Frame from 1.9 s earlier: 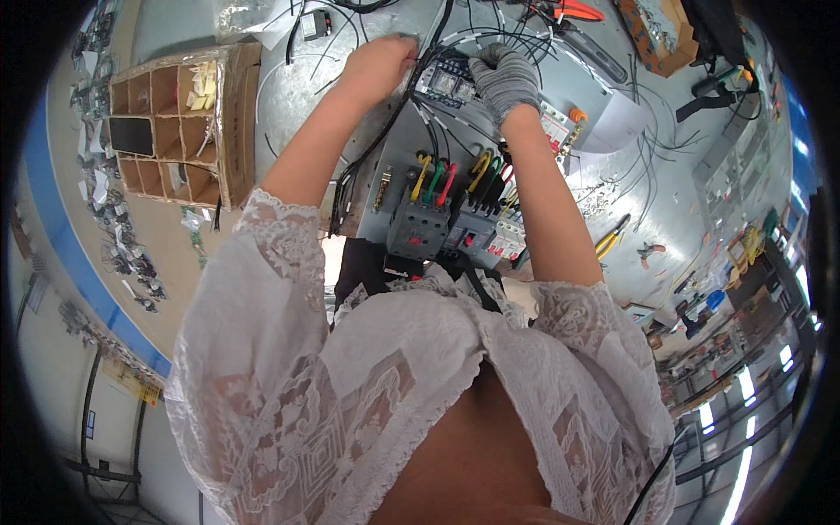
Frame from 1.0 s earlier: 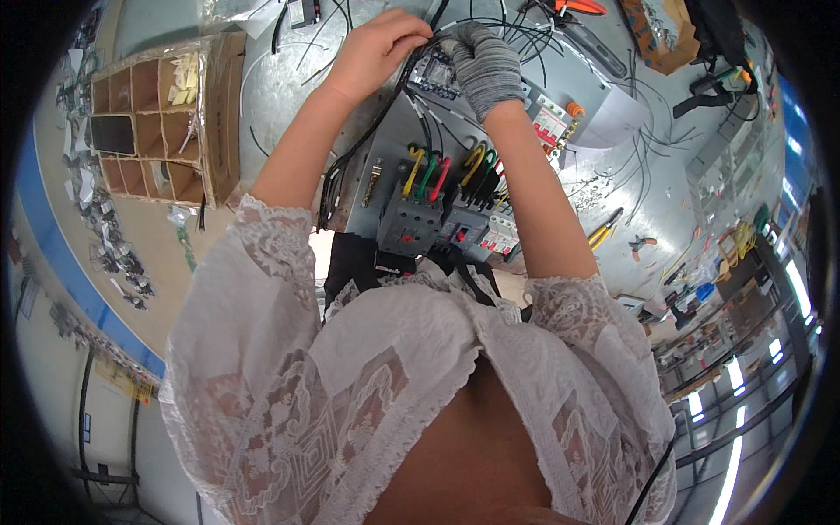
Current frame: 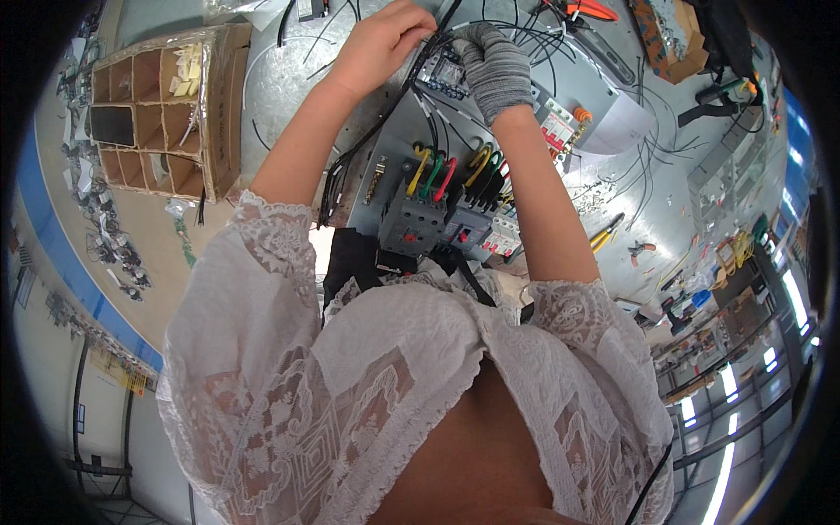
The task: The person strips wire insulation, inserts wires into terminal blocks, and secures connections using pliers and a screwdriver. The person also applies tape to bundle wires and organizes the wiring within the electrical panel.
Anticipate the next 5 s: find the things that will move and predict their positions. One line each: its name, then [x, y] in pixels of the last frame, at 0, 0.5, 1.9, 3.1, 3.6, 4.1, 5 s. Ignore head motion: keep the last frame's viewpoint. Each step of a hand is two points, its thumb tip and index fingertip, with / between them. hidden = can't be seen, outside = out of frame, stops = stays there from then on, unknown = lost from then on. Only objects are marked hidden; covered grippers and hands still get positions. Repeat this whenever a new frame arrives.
black wire bundle: [427, 47] [428, 47] [428, 46] [436, 43] [437, 37] [451, 18] [427, 32]
right hand: [459, 41]/[463, 36] [459, 40]/[463, 36] [458, 41]/[463, 35] [479, 54]/[474, 48] [449, 30]/[446, 24] [377, 37]/[377, 12] [532, 105]/[531, 55]

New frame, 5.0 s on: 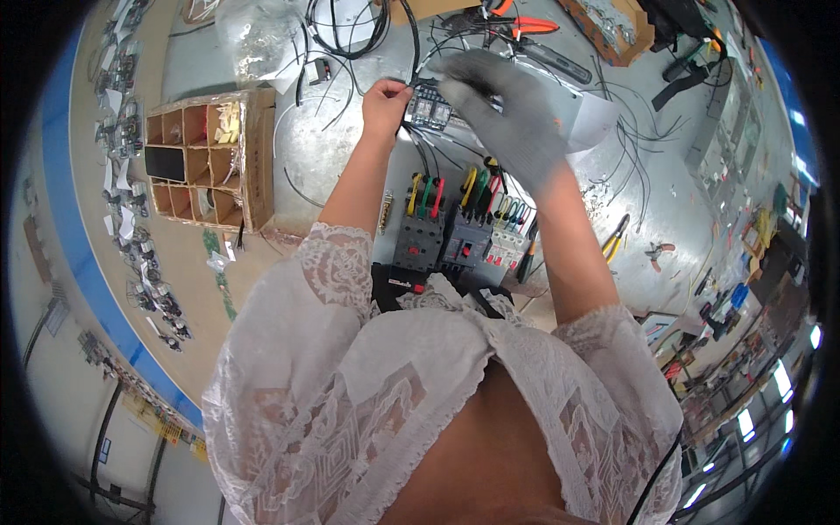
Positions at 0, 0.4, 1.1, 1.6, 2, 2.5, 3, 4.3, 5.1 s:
black wire bundle: [412, 83] [417, 84] [425, 57] [411, 94] [404, 82] [409, 76] [412, 80] [422, 78] [414, 82]
black cable tie: [400, 87] [408, 91] [403, 100] [399, 106] [392, 88] [394, 80] [406, 86] [410, 88] [410, 99]
left hand: [411, 92]/[407, 89] [414, 95]/[410, 94] [412, 94]/[403, 90] [404, 109]/[401, 107] [400, 91]/[397, 89] [409, 86]/[408, 77] [414, 92]/[414, 81] [412, 94]/[408, 92] [413, 105]/[407, 102]
right hand: [454, 102]/[450, 70] [429, 83]/[430, 77] [377, 78]/[378, 69] [497, 209]/[496, 201] [480, 305]/[478, 297] [490, 219]/[490, 204] [427, 73]/[428, 70] [418, 69]/[424, 56] [409, 77]/[405, 67]

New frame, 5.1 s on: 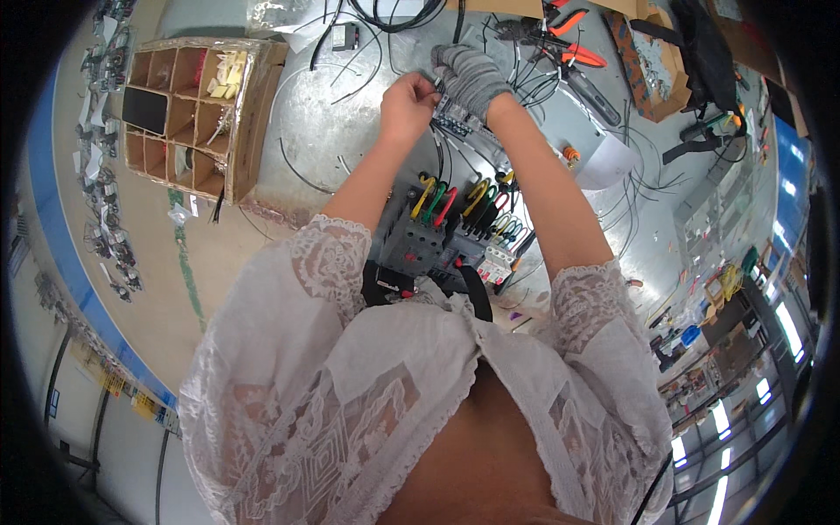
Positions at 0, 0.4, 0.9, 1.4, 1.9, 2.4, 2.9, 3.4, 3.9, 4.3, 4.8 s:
yellow-handled pliers: [596, 272] [596, 272] [596, 272] [596, 272] [596, 272] [596, 272] [596, 272] [600, 262] [602, 274] [484, 224] [410, 130]
black cable tie: [432, 91] [419, 110] [424, 107] [431, 81] [425, 72] [428, 80] [421, 73] [415, 66] [409, 59] [422, 61] [415, 57]
left hand: [433, 97]/[428, 94] [416, 118]/[418, 105] [420, 117]/[422, 104] [435, 87]/[439, 75] [430, 82]/[430, 78] [429, 87]/[428, 80] [421, 85]/[419, 70] [417, 68]/[411, 65] [420, 66]/[415, 68] [431, 68]/[427, 70] [430, 70]/[427, 73]
right hand: [442, 69]/[438, 56] [466, 73]/[468, 62] [453, 59]/[466, 53] [523, 86]/[520, 74] [549, 88]/[543, 73] [503, 84]/[498, 70] [416, 85]/[412, 78] [576, 259]/[586, 255] [593, 263]/[593, 267] [462, 192]/[442, 189] [399, 120]/[386, 113]

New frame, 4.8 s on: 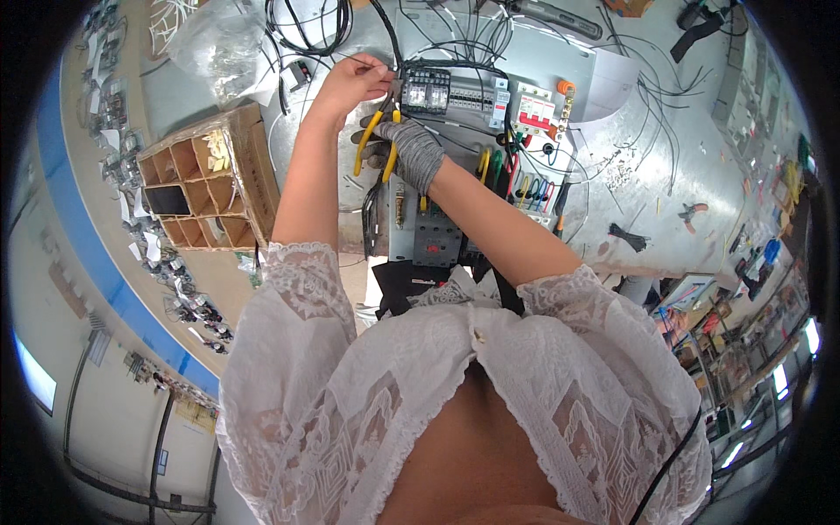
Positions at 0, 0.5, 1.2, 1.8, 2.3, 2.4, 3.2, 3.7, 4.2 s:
yellow-handled pliers: [379, 134] [382, 135] [444, 200] [608, 231] [611, 244] stops
black wire bundle: [399, 67] [399, 68] [401, 68] [401, 68] [398, 71] [399, 68] [400, 147] [396, 91] [394, 68]
left hand: [385, 67]/[387, 70] [384, 67]/[385, 69] [355, 83]/[359, 85] [345, 256]/[338, 253] [396, 153]/[383, 158] [398, 153]/[386, 156] [406, 195]/[396, 192] [392, 188]/[388, 186] [398, 68]/[394, 54]
right hand: [378, 125]/[365, 123] [377, 122]/[366, 129] [431, 181]/[431, 193] [595, 233]/[606, 233] [583, 203]/[589, 189] [513, 179]/[505, 160] [403, 126]/[394, 113] [414, 122]/[394, 109] [436, 71]/[430, 60]

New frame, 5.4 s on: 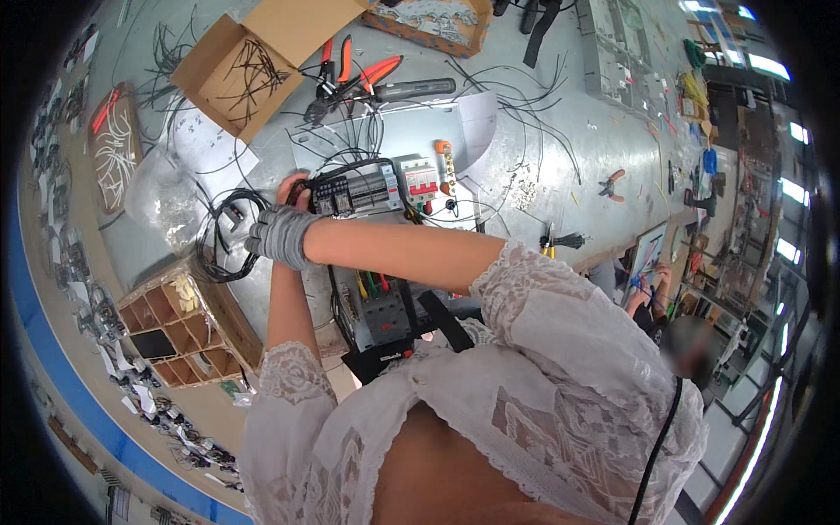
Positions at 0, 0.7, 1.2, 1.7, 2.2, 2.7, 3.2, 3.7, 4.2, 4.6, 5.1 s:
white adhesive cable tie mount: hidden hidden hidden hidden [175, 308] [378, 317] [413, 332] [442, 329] [422, 321] [422, 320] [421, 327]
left hand: [308, 201]/[302, 187] [309, 193]/[308, 183] [309, 203]/[298, 192] [194, 277]/[187, 273] [174, 306]/[175, 303] [381, 333]/[371, 312] [418, 346]/[416, 329] [448, 343]/[437, 316] [428, 335]/[418, 312] [432, 336]/[422, 312] [423, 342]/[428, 319]
right hand: [271, 232]/[263, 217] [481, 135]/[478, 124] [471, 181]/[463, 175] [448, 204]/[438, 199] [396, 237]/[383, 231] [385, 309]/[382, 310] [432, 333]/[426, 321] [455, 332]/[446, 329] [432, 322]/[428, 313] [428, 319]/[426, 313] [441, 332]/[438, 317]

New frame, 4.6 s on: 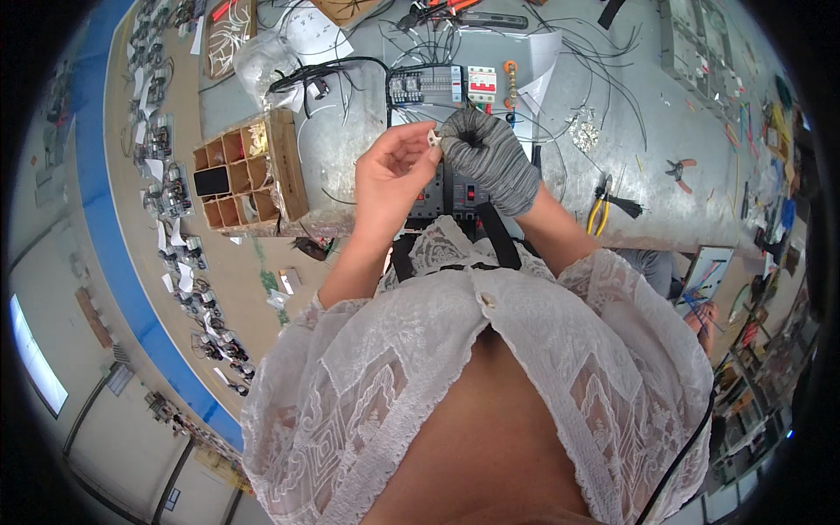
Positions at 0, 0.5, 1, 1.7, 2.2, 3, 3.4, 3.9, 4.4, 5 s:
white adhesive cable tie mount: [434, 138] [431, 141] [431, 145] [423, 144] [415, 145] [381, 59] [386, 62] [386, 57] [387, 60] [391, 70]
left hand: [439, 154]/[434, 127] [430, 158]/[436, 127] [427, 158]/[439, 131] [427, 156]/[425, 127] [409, 152]/[410, 126] [380, 69]/[382, 54] [378, 73]/[387, 56] [381, 64]/[376, 56] [383, 73]/[382, 64] [384, 83]/[380, 76]
right hand: [441, 140]/[441, 139] [448, 153]/[451, 146] [444, 152]/[452, 152] [446, 144]/[439, 150] [435, 139]/[432, 145] [570, 240]/[564, 234] [462, 144]/[450, 137] [389, 55]/[395, 51] [393, 51]/[395, 48] [398, 62]/[399, 59]

